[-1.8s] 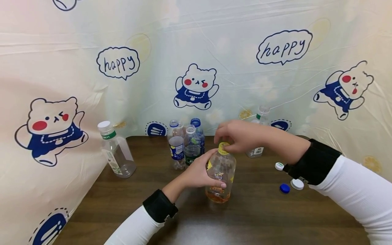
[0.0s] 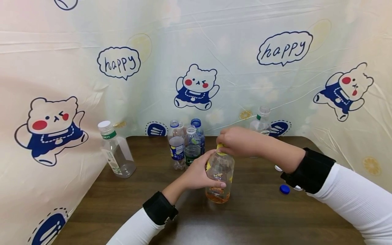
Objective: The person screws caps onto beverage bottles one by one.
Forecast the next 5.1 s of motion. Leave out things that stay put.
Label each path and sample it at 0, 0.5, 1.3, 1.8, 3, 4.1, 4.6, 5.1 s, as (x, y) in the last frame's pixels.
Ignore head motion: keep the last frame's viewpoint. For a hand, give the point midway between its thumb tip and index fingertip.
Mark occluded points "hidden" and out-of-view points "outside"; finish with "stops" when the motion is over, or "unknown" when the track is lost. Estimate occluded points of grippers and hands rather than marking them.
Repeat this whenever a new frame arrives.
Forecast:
wide clear bottle with yellow label: (219, 177) (220, 177) (216, 179) (216, 180) (195, 185) (136, 168) (133, 166) (133, 165)
yellow bottle cap: (220, 147) (223, 147) (219, 150) (218, 151) (194, 155) (126, 144) (124, 142) (123, 142)
left hand: (221, 167) (222, 167) (218, 168) (217, 169) (196, 175) (129, 159) (125, 157) (124, 158)
right hand: (218, 151) (220, 151) (237, 150) (237, 165) (235, 177) stops

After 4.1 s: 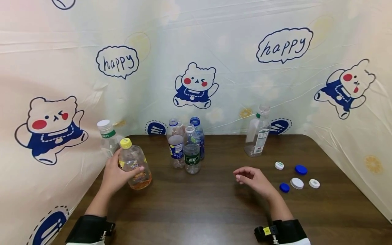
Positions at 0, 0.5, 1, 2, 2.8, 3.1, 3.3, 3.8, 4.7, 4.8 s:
clear bottle with blue and yellow label: (176, 145) (176, 145) (176, 145) (176, 145) (176, 145) (176, 145) (175, 145) (168, 146) (169, 160) (172, 162)
left hand: (129, 158) (124, 156) (123, 157) (164, 148) (174, 144) (174, 143) (174, 143) (168, 145) (169, 159) (173, 161)

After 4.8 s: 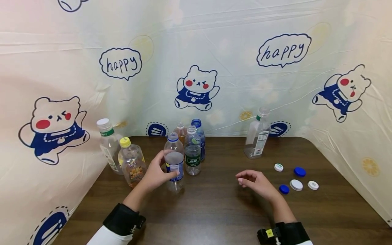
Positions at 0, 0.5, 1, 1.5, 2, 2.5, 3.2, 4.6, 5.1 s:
clear bottle with blue and yellow label: (175, 162) (195, 164) (210, 158) (216, 154) (219, 156) (220, 157) (219, 156) (221, 159) (220, 160)
small blue bottle cap: (284, 189) (284, 189) (284, 189) (284, 189) (284, 189) (284, 189) (283, 190) (243, 141) (226, 128)
left hand: (174, 162) (195, 166) (210, 159) (217, 154) (219, 155) (220, 156) (220, 156) (221, 158) (221, 159)
right hand: (238, 179) (240, 180) (241, 179) (239, 179) (241, 178) (256, 172) (277, 184) (241, 144) (224, 131)

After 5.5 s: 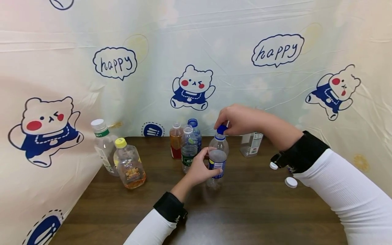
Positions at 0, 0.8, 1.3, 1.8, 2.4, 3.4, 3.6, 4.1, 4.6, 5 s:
small blue bottle cap: (222, 129) (223, 133) (226, 137) stops

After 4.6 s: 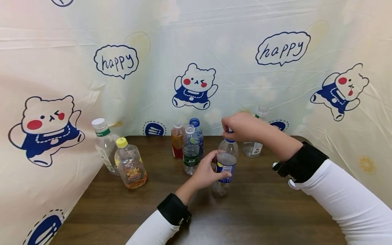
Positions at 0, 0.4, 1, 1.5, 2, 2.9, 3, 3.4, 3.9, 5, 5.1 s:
clear bottle with blue and yellow label: (226, 165) (226, 166) (227, 166) (225, 167) (222, 165) (215, 168) (212, 169) (177, 174) (114, 176) (101, 168) (102, 168)
small blue bottle cap: (230, 135) (230, 136) (231, 139) (230, 138) (226, 136) (217, 140) (213, 142) (173, 146) (96, 149) (86, 144) (86, 144)
left hand: (227, 163) (227, 164) (228, 164) (226, 164) (223, 163) (216, 166) (212, 168) (177, 172) (113, 173) (97, 168) (97, 168)
right hand: (225, 135) (224, 133) (226, 132) (227, 132) (238, 136) (235, 165) (236, 166) (238, 168) (240, 169) stops

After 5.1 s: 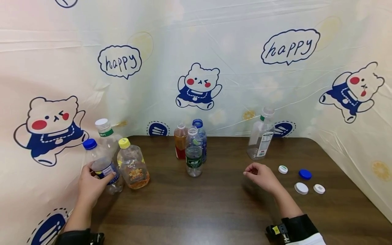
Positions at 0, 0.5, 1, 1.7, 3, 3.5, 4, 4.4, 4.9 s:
clear bottle with dark green label: (194, 154) (194, 154) (194, 154) (194, 153) (200, 159) (215, 166) (222, 168) stops
left hand: (100, 168) (93, 167) (167, 161) (195, 151) (203, 158) (220, 165) (225, 166) stops
right hand: (245, 174) (247, 175) (247, 175) (249, 175) (251, 178) (250, 176) (261, 170) (280, 162) (280, 170)

